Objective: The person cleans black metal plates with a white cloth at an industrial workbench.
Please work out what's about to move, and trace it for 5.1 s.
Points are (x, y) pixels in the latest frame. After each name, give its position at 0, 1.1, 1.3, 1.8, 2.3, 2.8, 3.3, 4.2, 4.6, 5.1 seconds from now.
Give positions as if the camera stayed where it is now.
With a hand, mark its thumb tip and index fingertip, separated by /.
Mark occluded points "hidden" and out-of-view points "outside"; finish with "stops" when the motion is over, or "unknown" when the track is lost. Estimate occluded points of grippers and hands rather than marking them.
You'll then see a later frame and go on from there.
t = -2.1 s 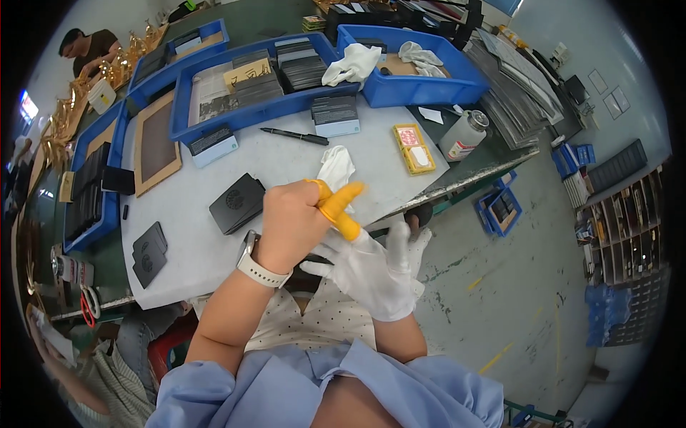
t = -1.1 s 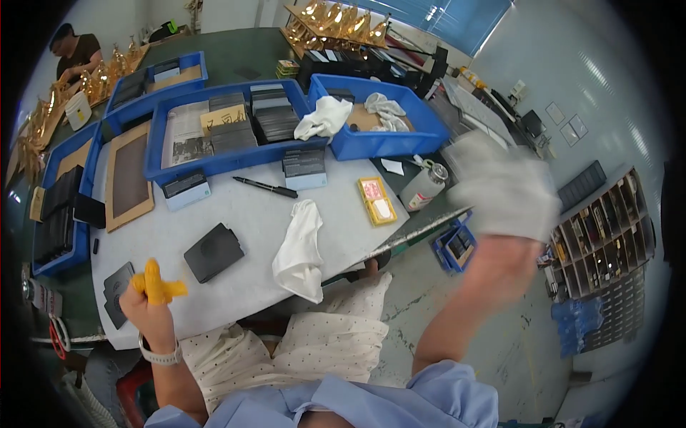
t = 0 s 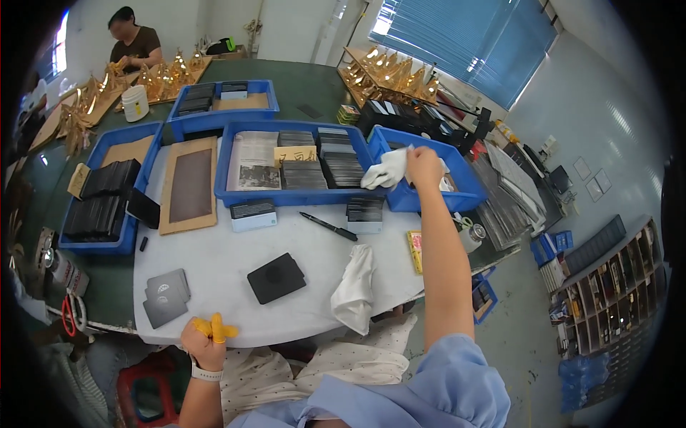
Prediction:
white fabric glove: (388, 169) (331, 314) (335, 323) (352, 357) (325, 400) (326, 383) (322, 372) (320, 379) (322, 357) (350, 352)
yellow rubber finger cot: (229, 332) hidden hidden hidden hidden hidden hidden (317, 314) (327, 308) (328, 339)
left hand: (210, 310)/(203, 329) (292, 308)/(301, 314) (319, 338)/(320, 341) (333, 366)/(334, 357) (324, 354)/(327, 359) (319, 352)/(322, 348) (301, 346)/(302, 341) (305, 343)/(305, 336) (352, 396)/(360, 388) (359, 388)/(355, 369)
right hand: (402, 141)/(408, 153) (375, 321)/(375, 305) (354, 346)/(362, 322) (346, 366)/(347, 348) (339, 389)/(339, 399) (332, 384)/(328, 383) (337, 371)/(321, 360) (317, 374)/(312, 366) (290, 354)/(277, 344) (299, 291)/(278, 280)

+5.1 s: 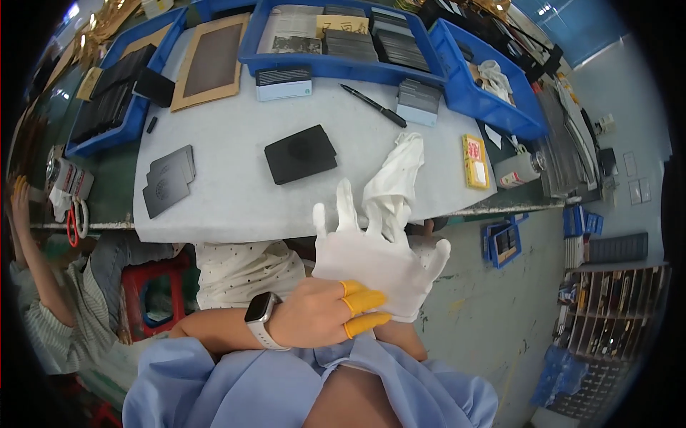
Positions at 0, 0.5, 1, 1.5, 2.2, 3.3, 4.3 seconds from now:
white fabric glove: (375, 265) (401, 278) (401, 273) (381, 299) (386, 254) (405, 247) hidden
left hand: (375, 316)/(376, 290) (364, 333)/(372, 321) (358, 327)/(368, 318) (335, 261)/(337, 254) (319, 247)/(308, 231) (365, 332)/(360, 323) (260, 175)/(303, 173)
right hand: (326, 171)/(303, 157) (451, 253)/(420, 219) (456, 256)/(432, 211) (431, 241)/(392, 192) (459, 235)/(414, 177) (441, 209)/(412, 167) (419, 293)/(331, 253)

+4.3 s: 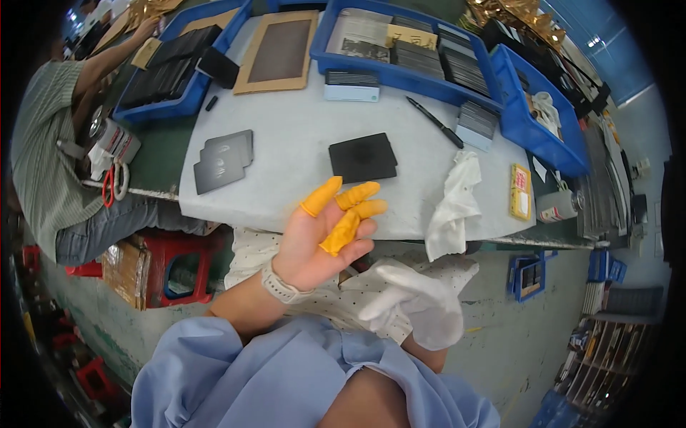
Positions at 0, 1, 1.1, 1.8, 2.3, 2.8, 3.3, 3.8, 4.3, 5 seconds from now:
yellow rubber finger cot: hidden hidden hidden hidden hidden hidden hidden hidden (399, 271) (343, 187)
left hand: (323, 172)/(366, 177) (334, 223)/(356, 183) (336, 235)/(358, 190) (364, 266)/(369, 255) (363, 255)/(376, 242) (364, 258)/(375, 241) (372, 268)/(392, 241) (375, 271)/(395, 244) (379, 272)/(398, 241) (388, 228)/(406, 231)
right hand: (460, 310)/(385, 260) (381, 294)/(335, 252) (384, 292)/(335, 256) (381, 269)/(382, 259) (400, 247)/(395, 242) (410, 237)/(402, 232) (407, 263)/(396, 256) (401, 282)/(386, 274) (418, 293)/(401, 275) (383, 303)/(347, 306)

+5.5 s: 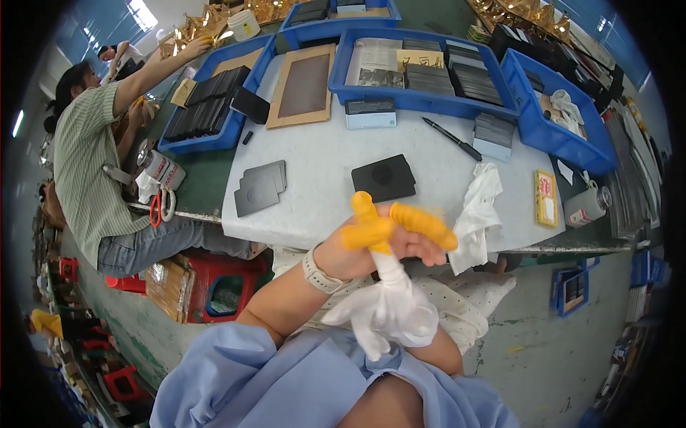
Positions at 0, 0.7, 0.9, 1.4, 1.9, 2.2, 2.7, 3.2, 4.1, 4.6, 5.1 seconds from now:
yellow rubber finger cot: (367, 214) (388, 244) (394, 252) (381, 244) (370, 237) (404, 223) (406, 230) (407, 236) (391, 223) (394, 223) (376, 244)
left hand: (385, 197)/(418, 230) (398, 259)/(417, 276) (412, 263)/(417, 291) (391, 256)/(404, 253) (392, 295)/(405, 272) (372, 246)/(368, 210) (377, 248)/(383, 231) (375, 263)/(384, 252) (357, 248)/(377, 231) (367, 255)/(371, 243) (366, 288)/(375, 278)
right hand: (392, 315)/(361, 295) (370, 356)/(340, 306) (382, 379)/(352, 324) (327, 341)/(321, 261) (322, 301)/(325, 248) (343, 280)/(385, 205) (334, 323)/(389, 202) (357, 331)/(388, 205) (342, 289)/(389, 196) (354, 270)/(391, 195) (362, 271)/(369, 231)

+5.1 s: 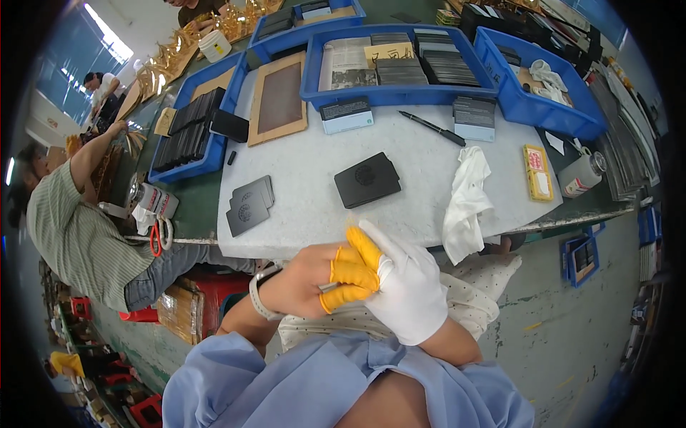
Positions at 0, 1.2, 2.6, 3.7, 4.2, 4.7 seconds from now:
black metal plate with emblem: (367, 180) (367, 180) (362, 176) (345, 175) (376, 243) (386, 260)
left hand: (359, 291)/(366, 281) (366, 282)/(374, 261) (361, 198)/(333, 156) (352, 207)/(320, 164) (370, 267)/(334, 206) (374, 282)/(343, 224)
right hand: (356, 274)/(356, 235) (393, 289)/(361, 313) (415, 195)/(430, 167) (434, 205)/(434, 181) (444, 211)/(457, 184) (408, 217)/(427, 188)

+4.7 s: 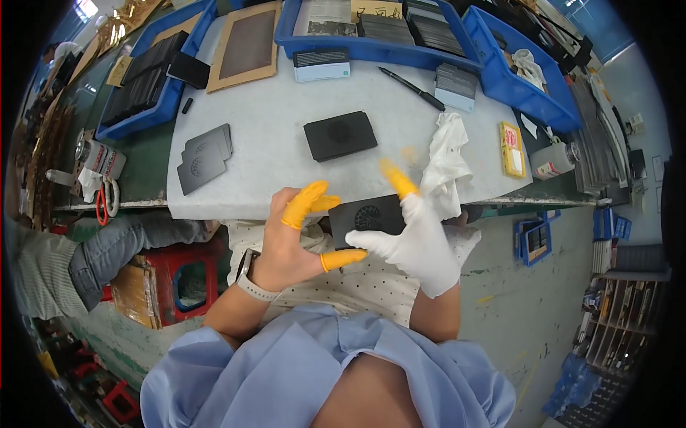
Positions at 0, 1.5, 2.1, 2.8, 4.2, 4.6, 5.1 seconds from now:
black metal plate with emblem: (368, 220) (371, 203) (348, 207) (356, 198) (203, 156) (180, 143) (180, 143)
left hand: (348, 247)/(319, 178) (338, 226)/(294, 155) (348, 250)/(304, 157) (363, 257)/(319, 167) (204, 193)/(174, 154) (192, 193)/(157, 144) (195, 179)/(187, 119)
right hand: (391, 174)/(410, 147) (389, 177)/(406, 145) (360, 206)/(374, 171) (376, 211)/(387, 178) (389, 150)/(388, 134) (386, 151)/(389, 138) (384, 152)/(386, 144)

